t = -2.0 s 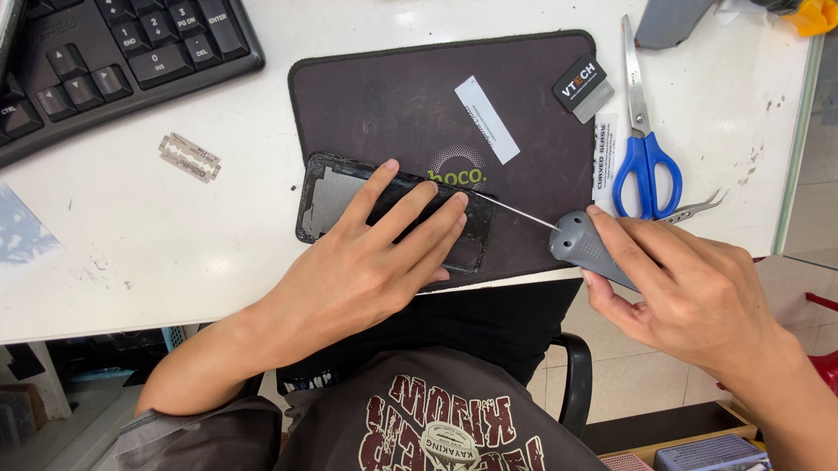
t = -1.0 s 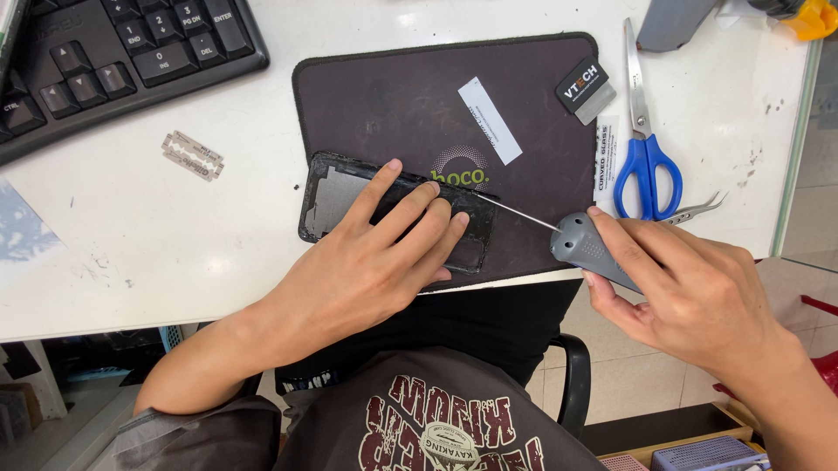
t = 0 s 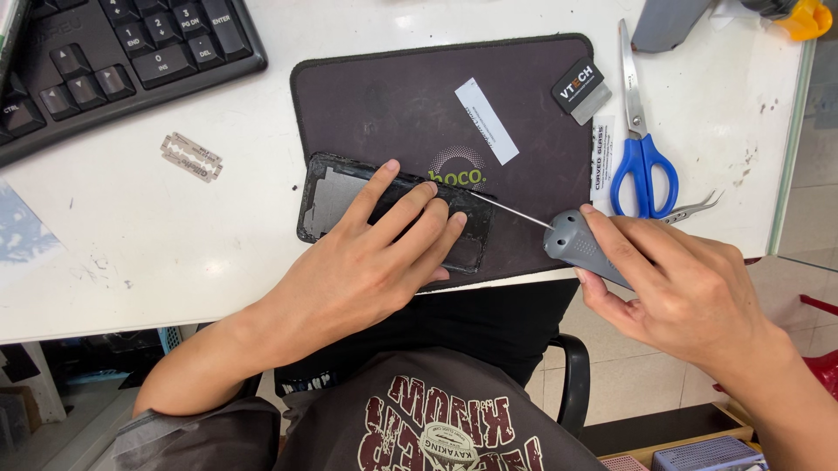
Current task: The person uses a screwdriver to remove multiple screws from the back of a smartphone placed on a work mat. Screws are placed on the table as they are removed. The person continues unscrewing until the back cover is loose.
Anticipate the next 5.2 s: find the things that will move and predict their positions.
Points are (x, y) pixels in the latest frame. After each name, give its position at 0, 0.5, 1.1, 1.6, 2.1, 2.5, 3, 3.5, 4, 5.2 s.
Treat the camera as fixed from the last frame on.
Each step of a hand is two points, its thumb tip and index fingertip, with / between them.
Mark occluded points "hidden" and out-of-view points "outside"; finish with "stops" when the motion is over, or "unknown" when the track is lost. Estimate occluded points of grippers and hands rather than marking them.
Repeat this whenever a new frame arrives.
grey electric screwdriver: (585, 243) (591, 265) (524, 326) (530, 335) (569, 312) (589, 311) (598, 245) (587, 239) (586, 241) (576, 237)
left hand: (444, 276)/(458, 217) (448, 281)/(463, 215) (476, 301)/(487, 293) (313, 252)/(325, 250) (265, 212)/(272, 196) (318, 237)/(321, 211) (447, 272)/(451, 210) stops
right hand: (589, 270)/(589, 212) (587, 284)/(597, 228) (530, 352)/(517, 294) (536, 359)/(524, 307) (572, 331)/(565, 287) (586, 325)/(601, 280) (601, 270)/(608, 215) (591, 266)/(594, 208) (592, 270)/(596, 211) (579, 267)/(581, 208)

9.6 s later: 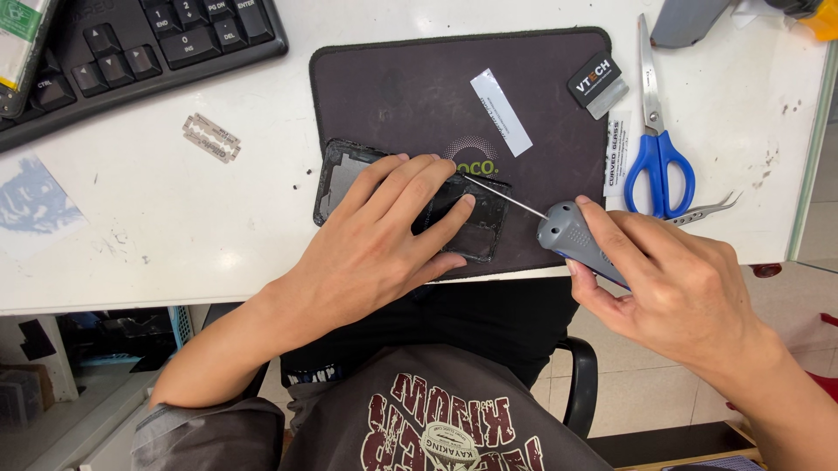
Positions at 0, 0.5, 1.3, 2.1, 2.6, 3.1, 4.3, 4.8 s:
grey electric screwdriver: (577, 237) (578, 235) (574, 236) (574, 236) (570, 234) (571, 235) (571, 347) (605, 324)
black smartphone back cover: (411, 201) (410, 200) (410, 201) (411, 201) (411, 200) (410, 199) (430, 202) (430, 202)
left hand: (461, 265)/(464, 203) (461, 265)/(464, 203) (462, 265)/(465, 203) (461, 265)/(464, 204) (461, 264)/(464, 202) (460, 263)/(464, 203) (532, 325)/(543, 322) (278, 213)/(285, 191)
right hand: (581, 264)/(586, 205) (580, 261)/(586, 203) (576, 263)/(582, 203) (574, 261)/(581, 201) (570, 260)/(577, 200) (570, 260)/(577, 199) (576, 371)/(567, 310) (609, 344)/(604, 296)

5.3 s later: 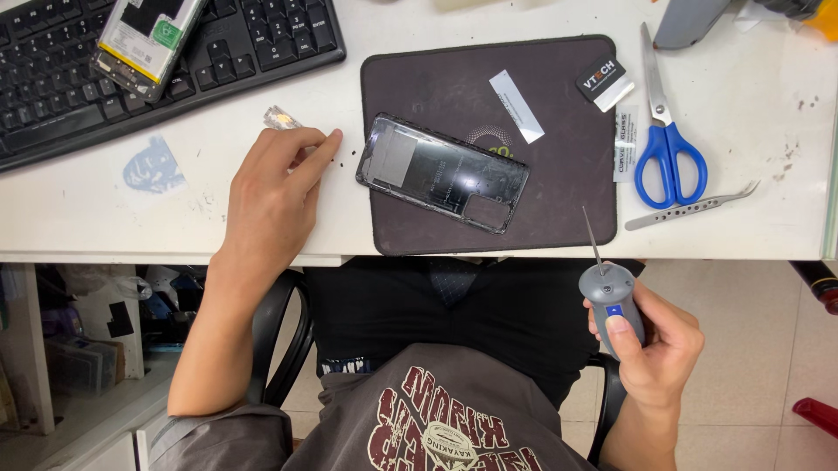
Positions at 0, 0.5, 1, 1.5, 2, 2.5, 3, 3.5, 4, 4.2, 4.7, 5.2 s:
grey electric screwdriver: (610, 294) (613, 296) (616, 299) (608, 279) (587, 255) (584, 254) (584, 250) (576, 252) (576, 252) (576, 247) (580, 244) (593, 272)
black smartphone back cover: (443, 174) (443, 174) (443, 174) (450, 192) (452, 190) (452, 191) (452, 191) (453, 192) (452, 192) (453, 193) (453, 192) (460, 194)
left hand: (323, 168)/(339, 136) (332, 161)/(339, 137) (349, 168)/(357, 144) (472, 236)/(473, 156) (477, 229)/(477, 165) (478, 230)/(475, 166) (478, 231)/(475, 170) (476, 232)/(476, 169) (476, 233)/(475, 170) (477, 233)/(475, 170) (477, 233)/(465, 156) (496, 238)/(483, 180)
right hand: (610, 311)/(609, 277) (612, 311)/(617, 272) (612, 311)/(623, 271) (600, 298)/(622, 244) (581, 278)/(599, 226) (578, 278)/(597, 226) (578, 271)/(597, 220) (570, 272)/(586, 222) (571, 271)/(586, 220) (569, 267)/(587, 217) (572, 263)/(590, 212) (590, 288)/(606, 236)

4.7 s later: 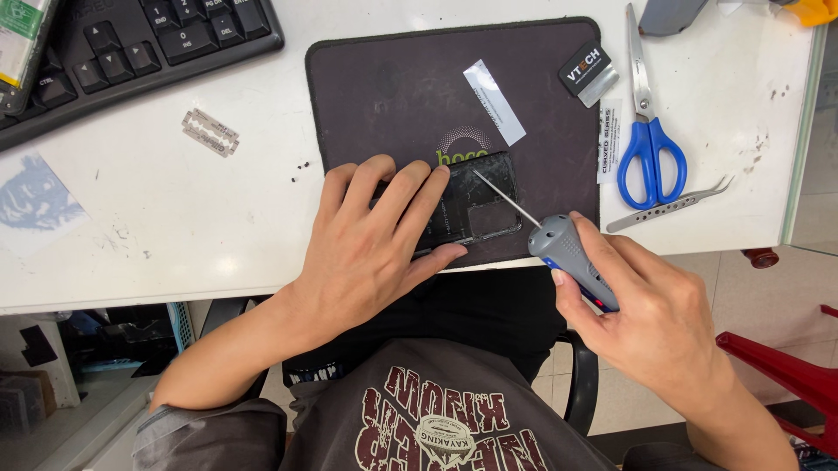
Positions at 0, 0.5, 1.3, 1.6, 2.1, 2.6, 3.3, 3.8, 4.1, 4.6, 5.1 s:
grey electric screwdriver: (566, 254) (583, 286) (573, 334) (587, 319) (604, 299) (613, 299) (601, 295) (599, 266) (598, 264) (587, 265) (593, 254)
left hand: (456, 251)/(436, 170) (484, 269)/(465, 207) (292, 195)/(319, 202) (280, 202)/(294, 219) (274, 187)/(278, 165) (264, 179)/(268, 167) (273, 172)/(263, 178) (476, 252)/(478, 187) stops
right hand: (559, 274)/(575, 219) (580, 302)/(594, 246) (567, 346)/(580, 295) (581, 333)/(599, 286) (597, 309)/(614, 268) (605, 309)/(626, 271) (592, 307)/(616, 258) (594, 284)/(614, 233) (593, 284)/(612, 232) (579, 287)/(598, 231) (587, 276)/(607, 222)

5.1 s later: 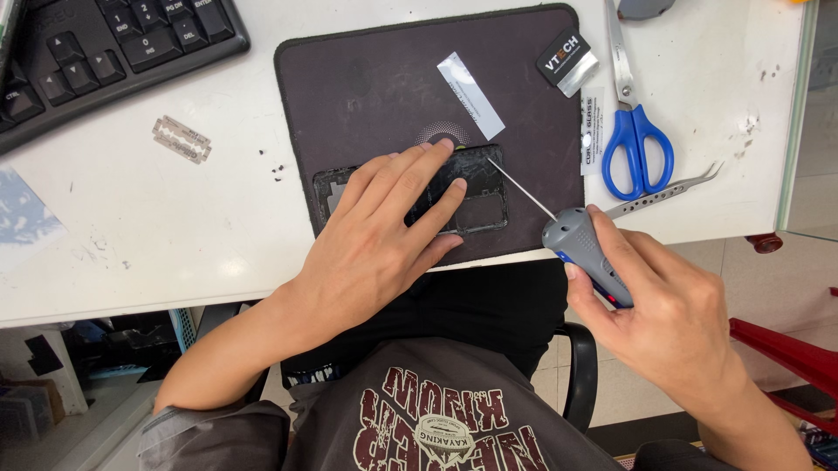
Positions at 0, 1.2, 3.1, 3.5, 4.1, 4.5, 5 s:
grey electric screwdriver: (580, 246) (588, 243) (566, 248) (572, 248) (605, 250) (602, 252) (595, 267)
black smartphone back cover: (411, 195) (410, 195) (421, 206) (422, 206) (394, 168) stops
left hand: (456, 242)/(456, 184) (455, 242)/(456, 183) (467, 244)/(463, 187) (465, 245)/(461, 188) (439, 247)/(455, 204) stops
right hand: (574, 269)/(593, 213) (582, 264)/(603, 210) (559, 267)/(582, 211) (569, 268)/(590, 212) (610, 275)/(613, 215) (608, 278)/(611, 220) (603, 294)/(601, 237)

